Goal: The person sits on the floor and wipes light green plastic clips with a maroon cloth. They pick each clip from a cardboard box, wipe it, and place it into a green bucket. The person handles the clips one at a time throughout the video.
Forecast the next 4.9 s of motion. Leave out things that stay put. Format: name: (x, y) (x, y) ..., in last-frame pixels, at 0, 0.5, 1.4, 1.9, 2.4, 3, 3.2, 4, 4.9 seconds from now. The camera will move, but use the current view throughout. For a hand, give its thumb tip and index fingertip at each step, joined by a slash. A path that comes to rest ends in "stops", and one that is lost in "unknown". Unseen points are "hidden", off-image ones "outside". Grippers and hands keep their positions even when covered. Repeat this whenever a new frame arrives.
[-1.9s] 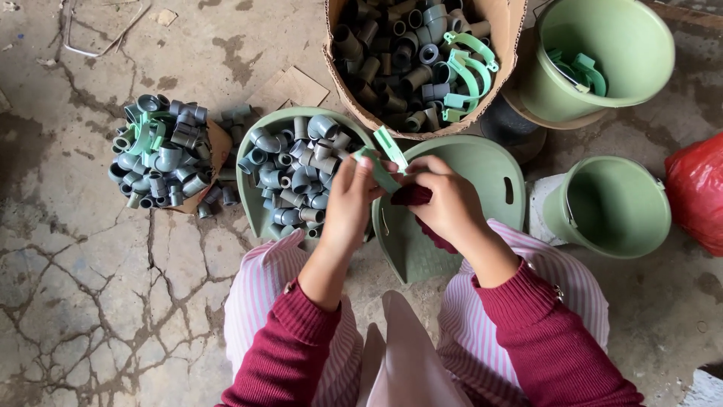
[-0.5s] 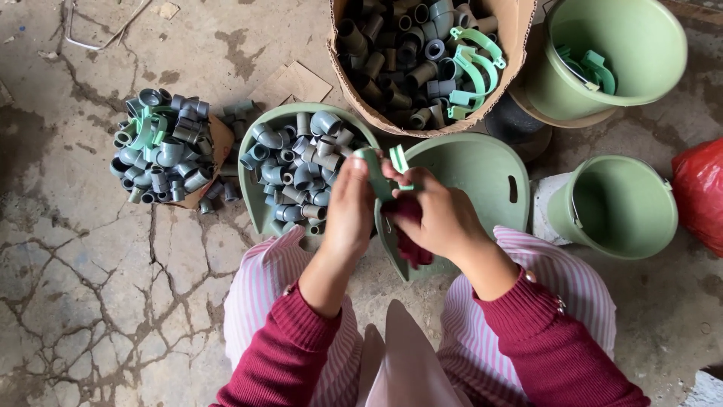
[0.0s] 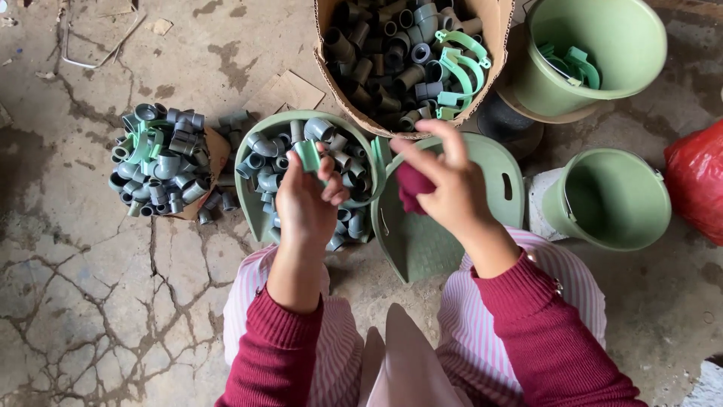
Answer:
maroon cloth: (413, 187) (431, 208) (420, 215) (423, 213) (437, 202) (442, 206) (444, 209) (432, 201) (455, 176)
light green plastic clip: (359, 197) (378, 223) (386, 222) (410, 171) (413, 183) (406, 190) (393, 204) (378, 221) (433, 178)
left hand: (288, 151)/(322, 147) (312, 153)/(343, 165) (341, 162)/(364, 168) (404, 186)/(406, 206) (399, 190)/(404, 215) (389, 187)/(388, 217) (386, 186)/(380, 218) (382, 178)/(393, 192) (424, 229)/(433, 185)
right hand: (415, 177)/(396, 143) (410, 196)/(397, 151) (401, 198)/(405, 143) (409, 183)/(419, 126) (435, 169)/(429, 143) (438, 168)/(430, 157) (427, 188)/(415, 166) (420, 164)/(419, 178) (440, 144)/(448, 123)

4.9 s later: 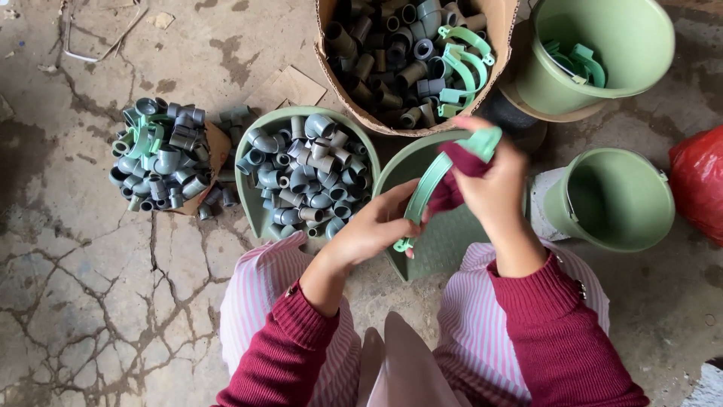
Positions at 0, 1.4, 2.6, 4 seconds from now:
maroon cloth: (455, 175) (463, 163) (424, 220) (492, 170)
light green plastic clip: (434, 177) (438, 174) (439, 156) (540, 98)
left hand: (423, 229)/(434, 184) (429, 230)/(426, 181) (428, 227)/(417, 185) (412, 184)/(417, 165)
right hand: (441, 143)/(449, 121) (442, 144)/(469, 130) (387, 213)/(407, 188) (515, 106)/(529, 112)

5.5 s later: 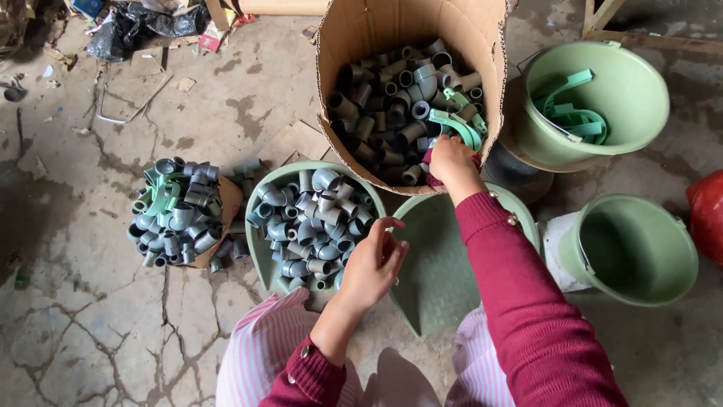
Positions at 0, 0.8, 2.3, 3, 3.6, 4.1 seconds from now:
maroon cloth: (434, 165) (421, 291) (435, 291) (431, 304) (429, 309) (429, 319)
light green plastic clip: (458, 127) (381, 275) (396, 289) (409, 281) (405, 287) (397, 299)
left hand: (402, 245)/(403, 229) (353, 231)/(361, 200) (363, 227)/(379, 219) (408, 244)/(414, 264) (421, 255)/(428, 268) (389, 232)/(401, 224)
right hand: (441, 157)/(446, 147) (434, 250)/(426, 209) (433, 264)/(414, 230) (435, 277)/(404, 245) (427, 286)/(398, 263) (431, 270)/(400, 245)

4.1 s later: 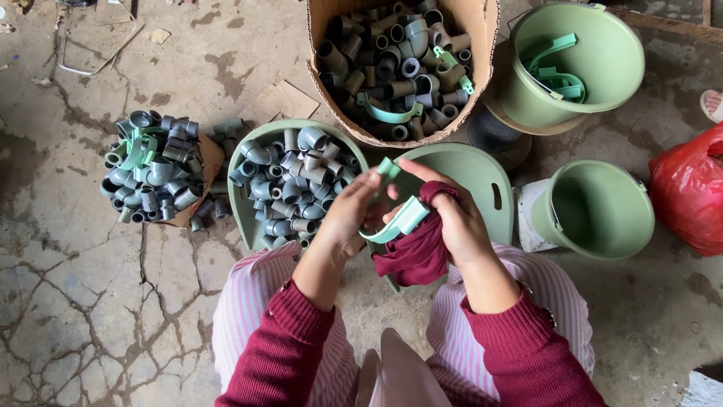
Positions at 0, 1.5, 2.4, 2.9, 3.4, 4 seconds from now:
maroon cloth: (417, 245) (432, 220) (429, 217) (400, 245) (399, 230) (429, 199)
light green plastic clip: (386, 230) (413, 147) (417, 198) (397, 184) (382, 187) (391, 189)
left hand: (379, 171)/(391, 167) (409, 205)/(398, 174) (393, 237)/(399, 214) (367, 218)/(375, 239) (370, 203)/(367, 238) (405, 205)/(383, 230)
right hand: (420, 200)/(391, 177) (422, 199)/(411, 183) (423, 171)/(421, 178) (382, 216)/(373, 200) (388, 208)/(381, 200) (440, 163)/(416, 160)

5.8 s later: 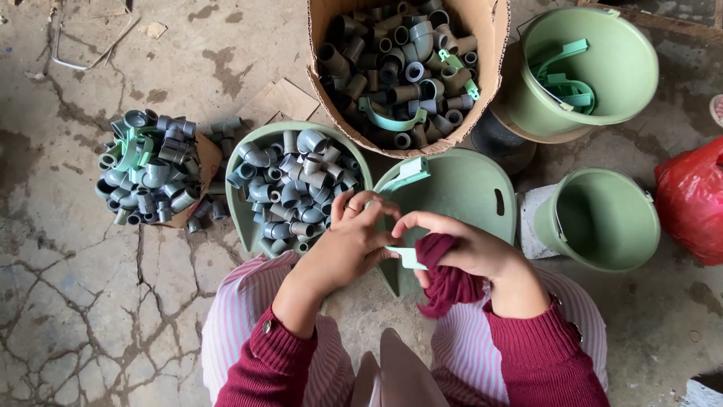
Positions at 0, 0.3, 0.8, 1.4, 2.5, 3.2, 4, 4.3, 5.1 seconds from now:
maroon cloth: (446, 275) (439, 273) (403, 265) (403, 283) (407, 221) (412, 259) (455, 214) (439, 198) (451, 207)
light green plastic clip: (390, 209) (381, 204) (376, 220) (399, 254) (389, 227) (396, 251) (413, 210) (411, 210) (416, 205)
left hand: (403, 256)/(396, 242) (393, 252)/(406, 208) (388, 206)/(380, 198) (409, 254)/(406, 234) (376, 189)/(401, 200) (400, 207)/(421, 224) (399, 242)/(412, 211) (398, 239)/(413, 211) (406, 240)/(410, 200)
right hand: (421, 258)/(394, 241) (422, 263)/(393, 252) (400, 278)/(393, 201) (389, 242)/(391, 252) (401, 223)/(418, 193) (396, 245)/(405, 236) (463, 173)/(467, 143) (424, 185)/(460, 137) (453, 181)/(458, 164)

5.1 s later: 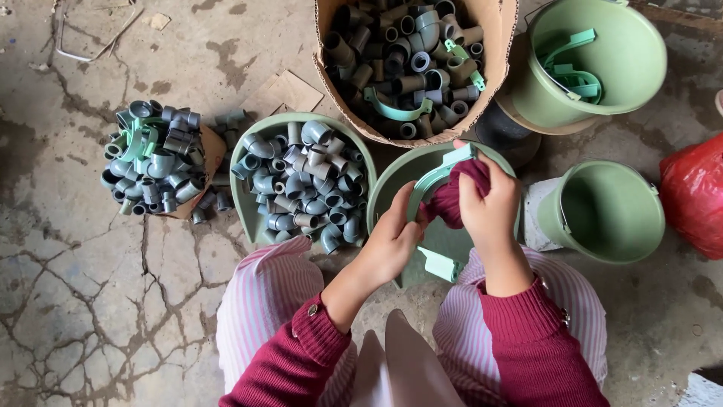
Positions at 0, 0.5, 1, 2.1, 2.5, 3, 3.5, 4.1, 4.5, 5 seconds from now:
maroon cloth: (456, 194) (480, 191) (458, 238) (393, 122) (389, 184) (425, 233) (416, 230) (425, 208) (423, 214) (427, 210)
light green plastic clip: (420, 194) (421, 205) (422, 202) (586, 84) stops
light green plastic clip: (399, 114) (399, 114) (399, 114) (398, 110) (352, 147) (409, 206) (407, 199) (371, 213) (361, 211) (359, 212)
left hand: (411, 228)/(415, 188) (416, 237)/(425, 193) (419, 214)/(424, 185) (401, 185)/(391, 152) (346, 151)/(365, 129) (398, 204)/(412, 233) (392, 194)/(397, 226) (403, 229)/(410, 208) (391, 221)/(399, 192) (394, 219)/(404, 185)
right hand: (459, 168)/(464, 152) (495, 159)/(487, 142) (461, 236)/(439, 212) (391, 130)/(396, 115) (400, 182)/(375, 156) (419, 221)/(433, 196) (402, 222)/(409, 198) (418, 205)/(426, 162) (413, 209)/(430, 181) (421, 206)/(422, 158)

